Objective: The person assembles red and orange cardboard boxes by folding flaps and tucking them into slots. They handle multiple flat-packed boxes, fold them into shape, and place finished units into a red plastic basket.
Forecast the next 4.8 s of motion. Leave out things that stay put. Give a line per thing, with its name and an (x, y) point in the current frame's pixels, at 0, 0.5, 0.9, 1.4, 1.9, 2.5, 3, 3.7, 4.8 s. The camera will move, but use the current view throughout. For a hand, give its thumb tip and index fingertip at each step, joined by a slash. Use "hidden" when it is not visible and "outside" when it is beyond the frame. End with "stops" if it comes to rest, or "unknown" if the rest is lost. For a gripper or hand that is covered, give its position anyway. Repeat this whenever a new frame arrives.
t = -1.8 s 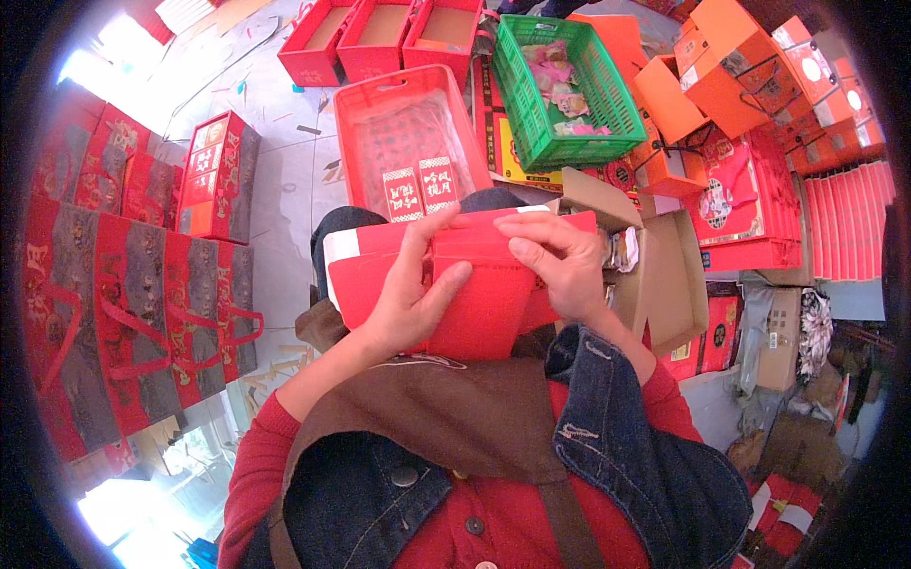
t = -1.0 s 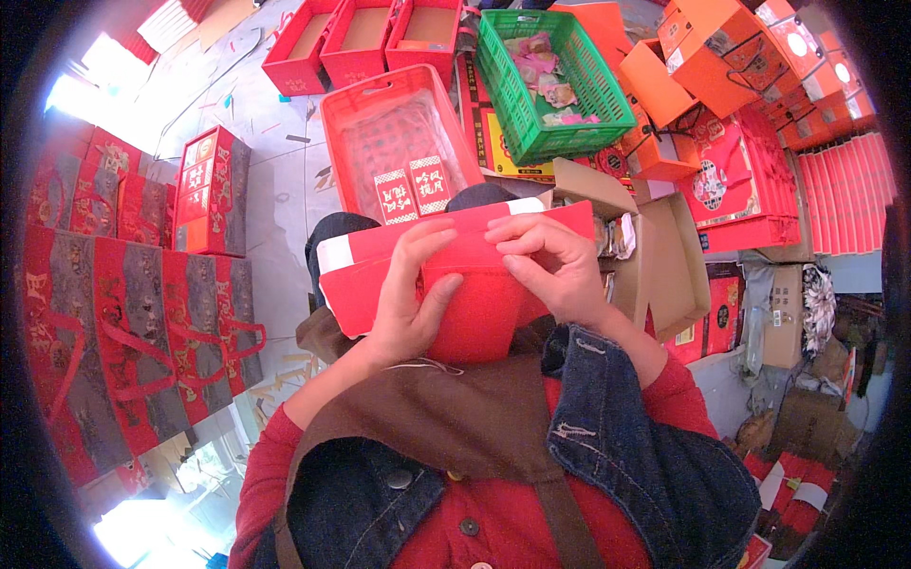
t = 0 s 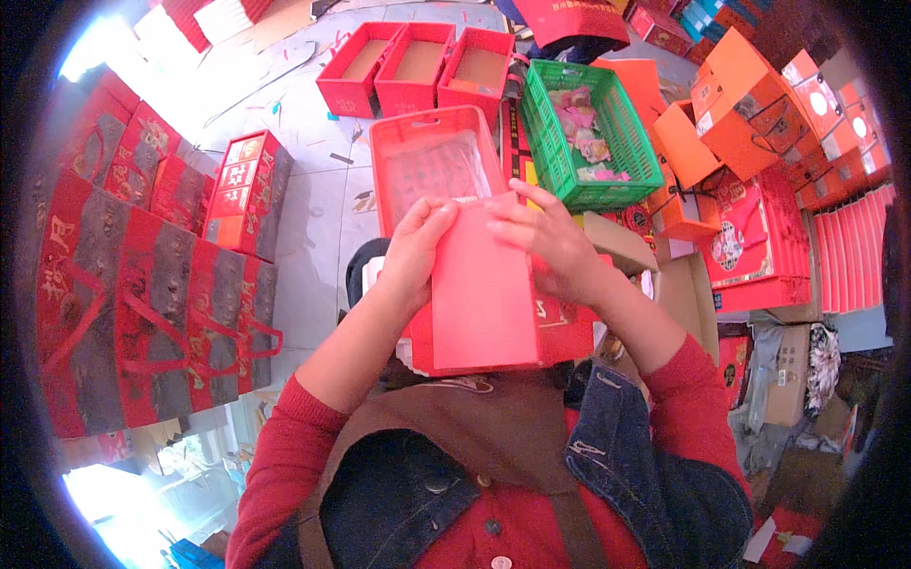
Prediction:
red cardboard box with gold lettering: (481, 289) (446, 136) (460, 215) (483, 210) stops
red cardboard box with gold lettering: (558, 320) (558, 320) (460, 280) (489, 293) (479, 335) (473, 231) (508, 239) (479, 348) (485, 172)
stack of flat red and orange box blanks: (491, 341) (491, 341) (496, 313) (486, 284) (485, 393) stops
left hand: (443, 210)/(453, 210) (433, 153)/(430, 153) (450, 213)/(441, 215) (428, 271)/(438, 230) (441, 370)/(429, 292) (432, 247)/(420, 211) (470, 251)/(471, 222) (402, 447)/(504, 223) (478, 265)/(512, 151)
right hand: (519, 254)/(500, 217) (478, 222)/(490, 192) (466, 280)/(479, 248) (494, 281)/(504, 255) (498, 326)/(511, 296) (536, 217)/(545, 207) (592, 154)/(595, 108) (592, 258)/(606, 242) (502, 213)/(502, 195)

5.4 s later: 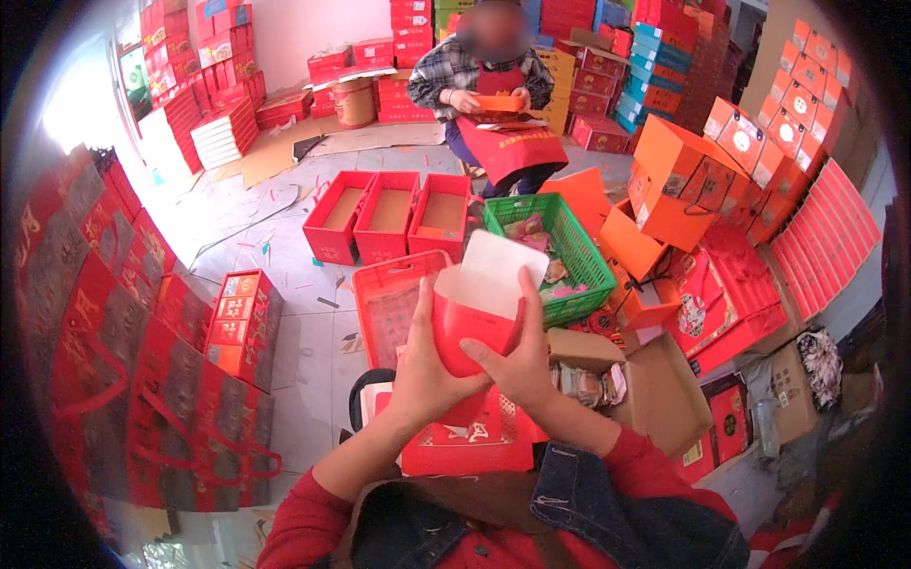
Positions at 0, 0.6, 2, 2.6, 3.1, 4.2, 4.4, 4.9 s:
red cardboard box with gold lettering: (474, 324) (477, 379) (517, 417) (517, 418) (520, 420) stops
left hand: (492, 369)/(416, 278) (481, 374)/(439, 319) (497, 396)/(484, 348) (494, 388)/(499, 366) (502, 388)/(496, 350) (502, 395)/(505, 361) stops
right hand: (467, 346)/(524, 273) (497, 368)/(515, 322) (538, 380)/(530, 348) (550, 347)/(542, 340) (521, 371)/(504, 360) (543, 363)/(538, 354) (546, 368)/(539, 362) (542, 377)/(535, 370)

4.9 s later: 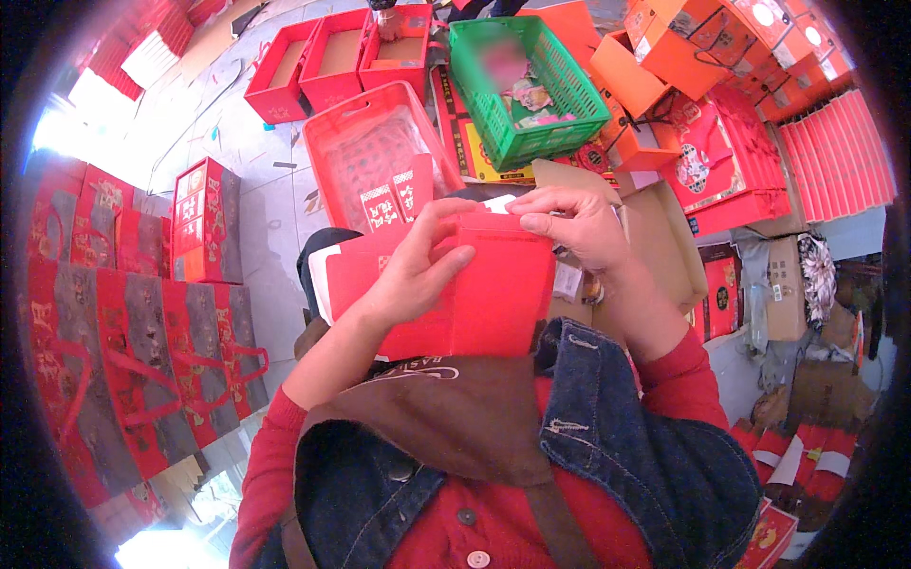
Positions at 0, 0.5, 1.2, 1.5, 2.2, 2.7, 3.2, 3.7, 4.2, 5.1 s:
red cardboard box with gold lettering: (501, 289) (496, 290) (496, 295) (493, 291) (342, 227) (304, 221) (386, 218) (371, 223) (368, 222) (472, 267)
clear-wrapped pastry packet: hidden hidden hidden hidden (599, 227) (576, 235) (599, 215) (459, 247) (471, 220) hidden
left hand: (469, 252)/(473, 205) (468, 249)/(474, 209) (471, 257)/(472, 211) (459, 248)/(459, 215) (298, 184)/(291, 171) (276, 183)/(292, 185) (310, 177)/(312, 173) (307, 222)/(297, 219) (304, 240)/(310, 232) (435, 291)/(399, 215)
right hand: (525, 222)/(516, 212) (520, 226)/(521, 224) (501, 232)/(497, 224) (527, 236)/(523, 220) (612, 202)/(609, 203) (561, 234)/(579, 236) (606, 241)/(593, 180) (472, 269)/(461, 211) (472, 265)/(496, 153) (494, 282)/(506, 215)

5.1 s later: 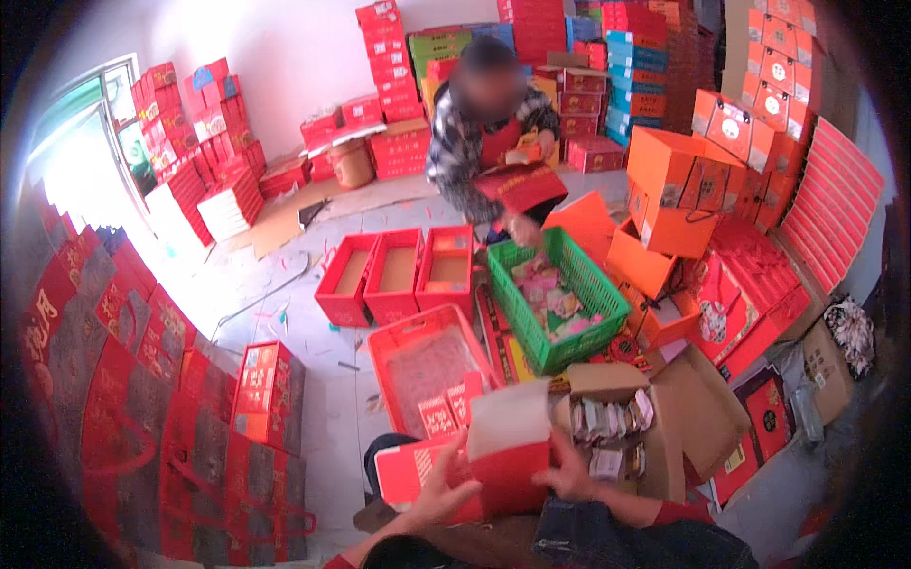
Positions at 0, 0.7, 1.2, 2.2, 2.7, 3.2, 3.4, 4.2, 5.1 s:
red cardboard box with gold lettering: (510, 462) (518, 457) (526, 464) (521, 468) (523, 470) (524, 474) (522, 475) (526, 478) (502, 435)
left hand: (481, 480)/(454, 427) (490, 431)/(500, 418) (507, 428)/(510, 419) (505, 434)/(496, 419) (503, 445)/(495, 429) (505, 448)/(502, 428) (503, 449)/(501, 431) (512, 454)/(508, 437) (449, 383)/(462, 384)
right hand: (528, 472)/(535, 422) (542, 432)/(536, 416) (538, 422)/(529, 412) (523, 430)/(513, 414) (526, 432)/(518, 419) (531, 433)/(525, 421) (551, 434)/(545, 419) (555, 450)/(552, 439) (519, 410)/(496, 387)

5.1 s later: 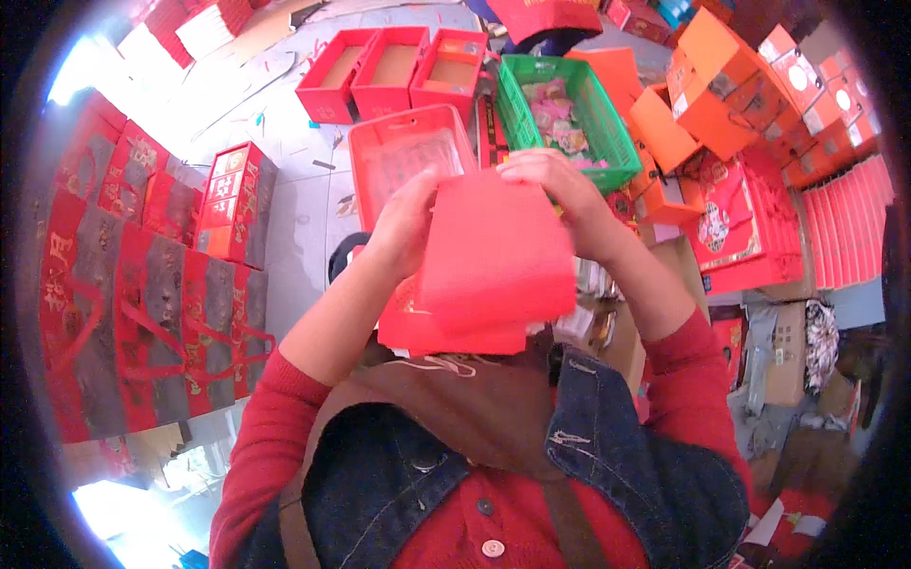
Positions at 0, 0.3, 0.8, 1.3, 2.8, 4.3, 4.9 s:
red cardboard box with gold lettering: (495, 253) (430, 123) (391, 166) (403, 145) hidden (390, 179) (390, 179)
stack of flat red and orange box blanks: (448, 330) (448, 330) (435, 246) (441, 242) (476, 255) (371, 336) (371, 336)
orange cardboard box with white flaps: hidden hidden hidden hidden (483, 255) (489, 272) (436, 205)
left hand: (441, 175)/(456, 180) (409, 156)/(418, 153) (388, 171)/(383, 177) (427, 157)/(426, 161) (402, 236)/(419, 190) (442, 320)/(429, 232) (429, 247)/(409, 207)
right hand: (523, 226)/(503, 188) (460, 174)/(456, 164) (441, 270)/(457, 236) (440, 255)/(455, 231) (495, 244)/(478, 224) (505, 272)/(514, 262) (508, 169)/(542, 124)

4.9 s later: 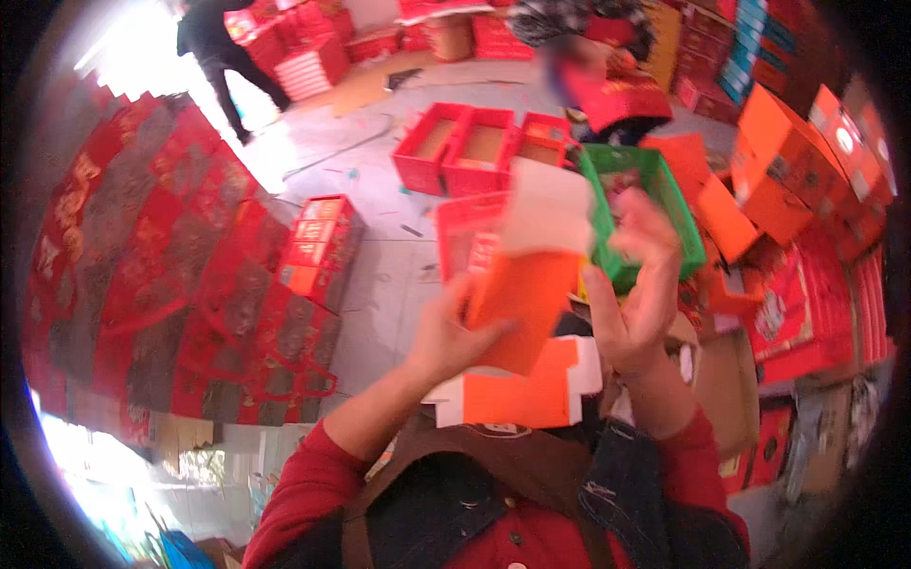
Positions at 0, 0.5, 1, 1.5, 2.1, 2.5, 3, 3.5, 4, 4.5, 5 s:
orange cardboard box with white flaps: (524, 292) (528, 360) (541, 338) (538, 352) (538, 362) (540, 369) (538, 373) stops
left hand: (513, 326)/(500, 290) (520, 328)/(508, 277) (533, 265)/(530, 246) (530, 300)/(528, 276) (545, 312)/(543, 289) (549, 319)/(550, 272) (553, 319)/(552, 273) (549, 321)/(545, 273) (549, 327)/(549, 286) (542, 322)/(542, 294) (532, 323)/(539, 287)
right hand: (589, 272)/(619, 238) (556, 340)/(567, 290) (585, 280)/(570, 278) (585, 296)/(599, 263) (574, 295)/(565, 280) (576, 307)/(561, 276) (572, 303)/(562, 283) (568, 302)/(559, 283) (569, 306)/(561, 289) (573, 312)/(564, 298) (584, 313)/(581, 302)

